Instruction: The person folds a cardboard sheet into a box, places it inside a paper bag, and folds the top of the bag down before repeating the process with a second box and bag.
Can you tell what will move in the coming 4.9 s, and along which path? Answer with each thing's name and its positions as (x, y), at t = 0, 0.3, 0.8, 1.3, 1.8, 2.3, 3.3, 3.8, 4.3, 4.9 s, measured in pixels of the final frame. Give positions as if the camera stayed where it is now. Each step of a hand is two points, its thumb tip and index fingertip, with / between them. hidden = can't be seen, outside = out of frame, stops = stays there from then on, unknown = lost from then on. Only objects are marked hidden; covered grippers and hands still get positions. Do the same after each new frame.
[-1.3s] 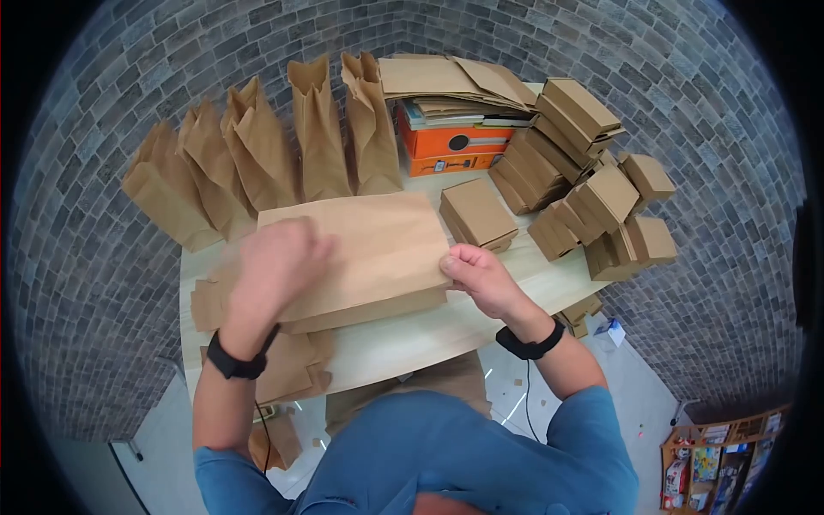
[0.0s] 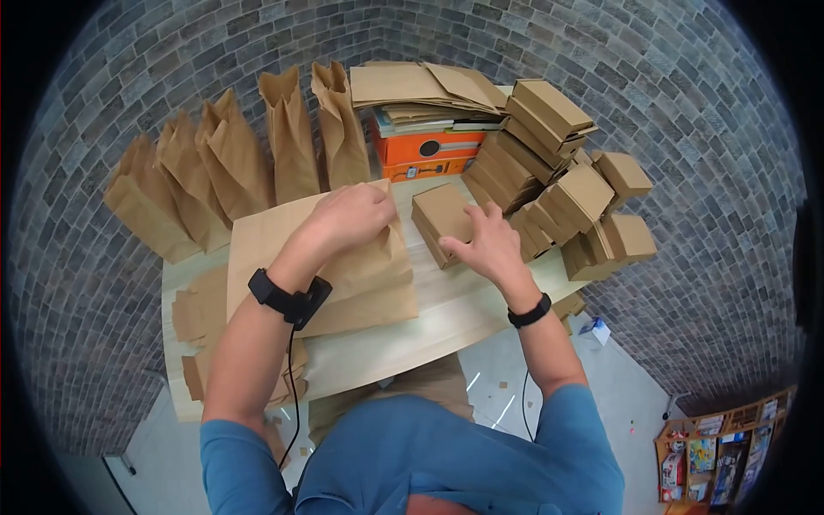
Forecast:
brown paper bag: (324, 261) (322, 262) (320, 263) (322, 261) (318, 261) (328, 253) (443, 219) (442, 222) (440, 232) (435, 234)
small cardboard box: (444, 216) (447, 218) (424, 244) hidden hidden hidden hidden hidden hidden hidden
left hand: (385, 206)/(375, 216) (385, 205)/(375, 217) (388, 211)/(376, 222) (391, 214)/(378, 223) (386, 211)/(372, 220) (373, 180)/(366, 195) (398, 224)/(397, 192) (394, 230)/(390, 166) (401, 233)/(403, 197) (434, 203)/(425, 188)
right hand: (454, 236)/(475, 204) (451, 250)/(474, 219) (454, 276)/(435, 230) (439, 267)/(468, 234) (479, 285)/(471, 243) (420, 270)/(409, 239) (541, 212)/(550, 166) (490, 244)/(489, 206) (491, 202)/(486, 180) (480, 208)/(483, 193)

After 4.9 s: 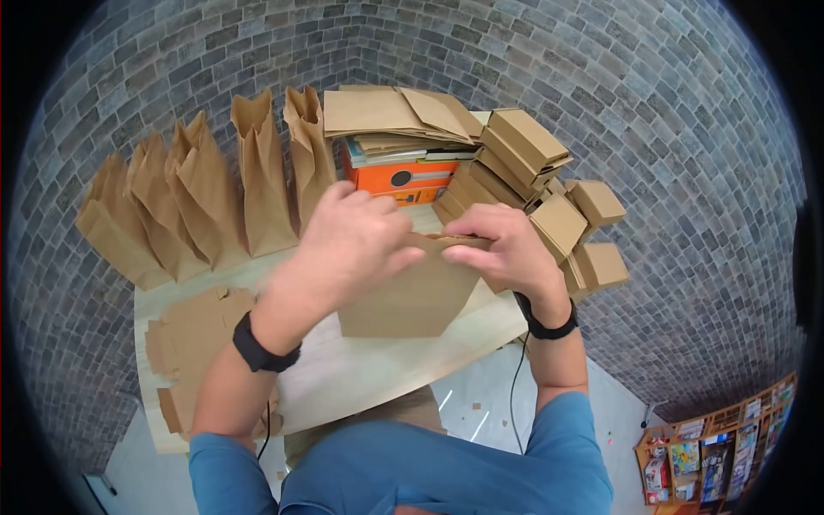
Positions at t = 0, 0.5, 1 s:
brown paper bag: (407, 281) (395, 288) (386, 288)
left hand: (405, 249)/(397, 234) (354, 245)/(344, 242) (286, 250)/(279, 223)
right hand: (452, 252)/(456, 237) (478, 252)/(483, 247) (472, 268)/(482, 263)

